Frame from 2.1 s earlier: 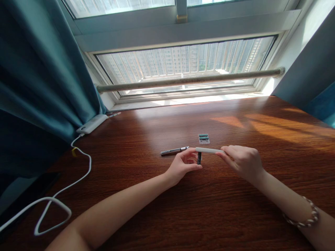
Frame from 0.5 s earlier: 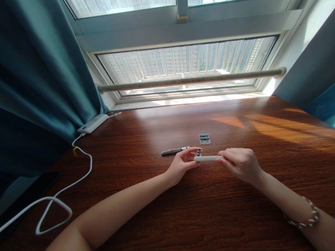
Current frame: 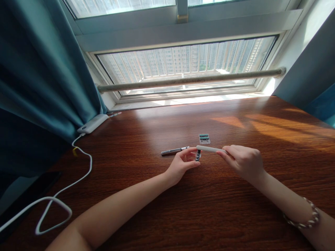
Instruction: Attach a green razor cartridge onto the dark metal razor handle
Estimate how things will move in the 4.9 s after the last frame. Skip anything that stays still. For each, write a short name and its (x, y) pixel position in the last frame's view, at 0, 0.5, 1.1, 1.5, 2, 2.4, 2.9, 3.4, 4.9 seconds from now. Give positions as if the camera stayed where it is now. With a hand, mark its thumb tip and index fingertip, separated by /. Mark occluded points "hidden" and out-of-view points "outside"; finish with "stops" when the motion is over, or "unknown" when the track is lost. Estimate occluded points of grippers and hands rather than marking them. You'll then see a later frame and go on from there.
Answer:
white cleaning brush: (213, 150) (210, 156) (210, 157) (211, 154) (211, 155) (211, 155) (211, 154) (212, 152) (210, 176)
green and black razor cartridge: (198, 155) (198, 155) (198, 154) (198, 156) (198, 156) (198, 156) (198, 156) (198, 156) (205, 170)
left hand: (200, 165)/(199, 150) (201, 164)/(200, 150) (201, 164)/(200, 149) (201, 165)/(200, 150) (200, 165)/(199, 150) (200, 165)/(199, 150) (201, 165)/(200, 150) (200, 165)/(198, 150) (207, 175)/(213, 175)
right hand: (221, 153)/(226, 154) (219, 158)/(222, 157) (219, 159)/(222, 158) (220, 156)/(224, 157) (220, 157)/(222, 157) (219, 156)/(223, 157) (220, 157)/(222, 156) (220, 154)/(225, 156) (211, 173)/(205, 171)

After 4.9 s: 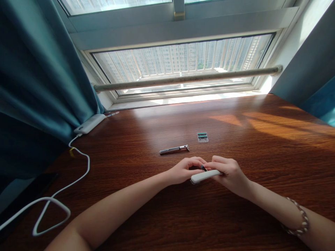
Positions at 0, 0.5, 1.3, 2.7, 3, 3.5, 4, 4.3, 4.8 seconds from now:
white cleaning brush: (208, 174) (217, 148) (209, 157) (211, 152) (209, 157) (210, 154) (211, 151) (209, 161) (216, 159)
green and black razor cartridge: (203, 168) (198, 158) (194, 156) (196, 158) (194, 156) (195, 158) (198, 159) (199, 164) (201, 161)
left hand: (205, 173)/(211, 173) (201, 162)/(203, 159) (198, 159)/(198, 154) (199, 163)/(199, 155) (197, 159)/(197, 155) (198, 161)/(197, 156) (200, 164)/(205, 159) (203, 168)/(209, 164) (201, 164)/(205, 159)
right hand: (208, 171)/(203, 169) (222, 154)/(217, 148) (214, 160)/(217, 153) (217, 155)/(220, 152) (215, 161)/(218, 155) (214, 157)/(218, 153) (207, 163)/(204, 154) (206, 166)/(201, 160) (206, 167)/(209, 168)

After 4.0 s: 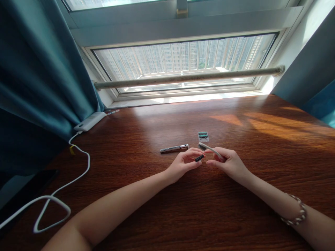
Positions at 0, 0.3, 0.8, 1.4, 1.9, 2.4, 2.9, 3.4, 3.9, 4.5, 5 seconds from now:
white cleaning brush: (213, 150) (210, 161) (217, 159) (216, 161) (213, 147) (210, 148) (211, 149) (211, 147) (210, 148) stops
green and black razor cartridge: (199, 158) (200, 163) (202, 160) (202, 162) (199, 155) (197, 152) (197, 152) (197, 152) (197, 152) (197, 156) (197, 156)
left hand: (202, 163)/(206, 158) (204, 168)/(210, 164) (203, 163)/(206, 158) (203, 168)/(202, 161) (200, 159)/(202, 156) (198, 157)/(200, 155) stops
right hand: (208, 162)/(205, 153) (207, 165)/(202, 159) (207, 166)/(210, 168) (210, 162)/(209, 167) (218, 153)/(211, 153) (217, 151)/(215, 150) (218, 151)/(217, 149) (218, 151)/(217, 150) stops

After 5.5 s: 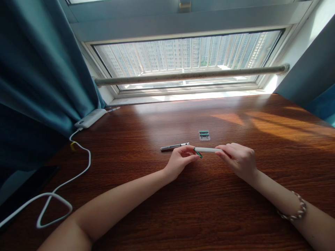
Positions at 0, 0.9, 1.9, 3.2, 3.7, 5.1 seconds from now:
green and black razor cartridge: (198, 153) (196, 152) (194, 149) stops
left hand: (199, 157)/(199, 152) (199, 156)/(196, 152) (196, 153)/(194, 150) stops

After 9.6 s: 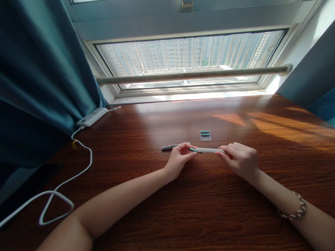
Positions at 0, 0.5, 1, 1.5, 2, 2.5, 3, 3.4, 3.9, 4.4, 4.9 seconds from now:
left hand: (198, 154)/(195, 151) (199, 155)/(196, 151) (199, 155)/(195, 152) (199, 155)/(196, 152) (199, 155)/(196, 152) (201, 158)/(199, 154) (202, 159)/(201, 155) (201, 158)/(202, 154) (198, 153)/(201, 147) (196, 153)/(198, 149) (197, 153)/(197, 149)

